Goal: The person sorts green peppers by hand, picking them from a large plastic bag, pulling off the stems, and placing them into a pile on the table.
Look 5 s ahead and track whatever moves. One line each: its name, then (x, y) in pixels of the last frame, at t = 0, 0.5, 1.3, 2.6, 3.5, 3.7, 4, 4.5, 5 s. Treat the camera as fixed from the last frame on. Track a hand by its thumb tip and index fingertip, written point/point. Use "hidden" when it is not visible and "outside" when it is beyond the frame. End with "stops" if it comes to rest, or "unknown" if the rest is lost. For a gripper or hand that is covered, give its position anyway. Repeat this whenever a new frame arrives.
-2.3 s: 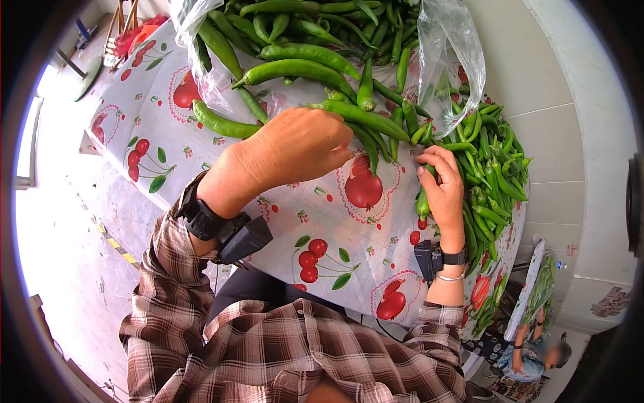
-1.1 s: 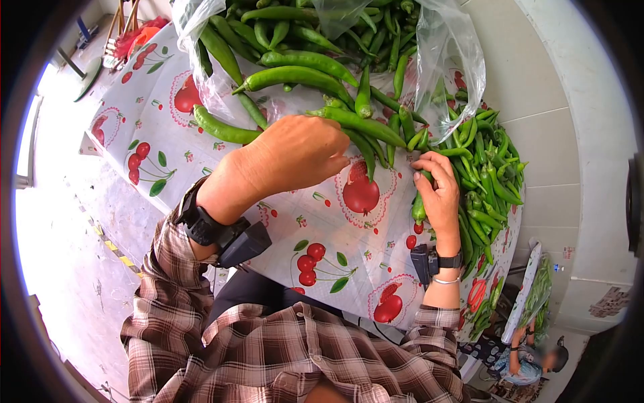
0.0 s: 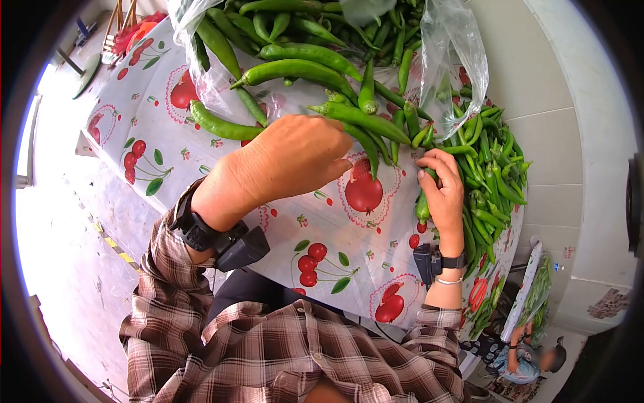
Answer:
left hand: (342, 163)/(330, 156) (341, 165)/(329, 158) (344, 178)/(331, 169) (345, 176)/(333, 164) (339, 182)/(329, 173) (341, 183)/(331, 171) (343, 183)/(332, 172) (340, 182)/(331, 172) (337, 184)/(326, 174)

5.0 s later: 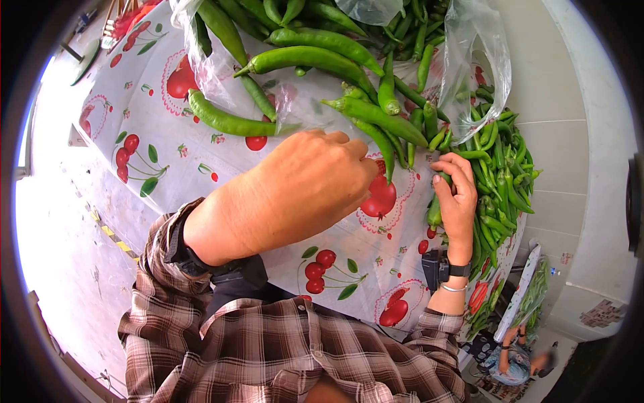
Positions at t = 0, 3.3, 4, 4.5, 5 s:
left hand: (353, 190)/(340, 179) (340, 182)/(336, 164) (336, 183)/(332, 164) stops

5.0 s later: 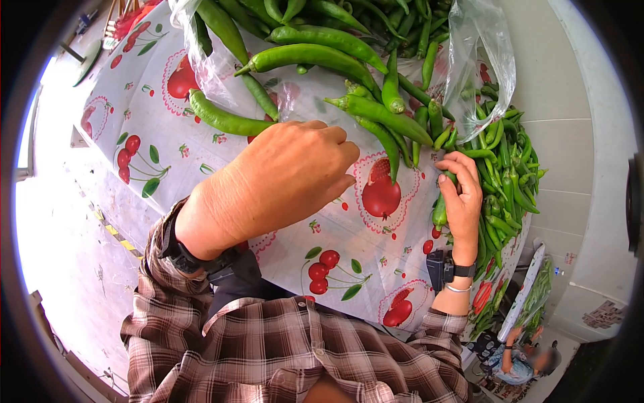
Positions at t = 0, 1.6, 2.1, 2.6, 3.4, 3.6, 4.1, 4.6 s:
left hand: (337, 182)/(333, 162) (336, 182)/(333, 164) (337, 183)/(334, 164) (333, 188)/(333, 167) (334, 174)/(336, 160) (338, 171)/(339, 159) (435, 248)/(424, 236) (435, 207)/(433, 206)
right hand: (444, 179)/(443, 167) (443, 179)/(443, 166) (444, 179)/(442, 166) (443, 179)/(442, 166) (445, 177)/(444, 166) (445, 178)/(445, 168) (452, 182)/(451, 177) (458, 178)/(454, 177)

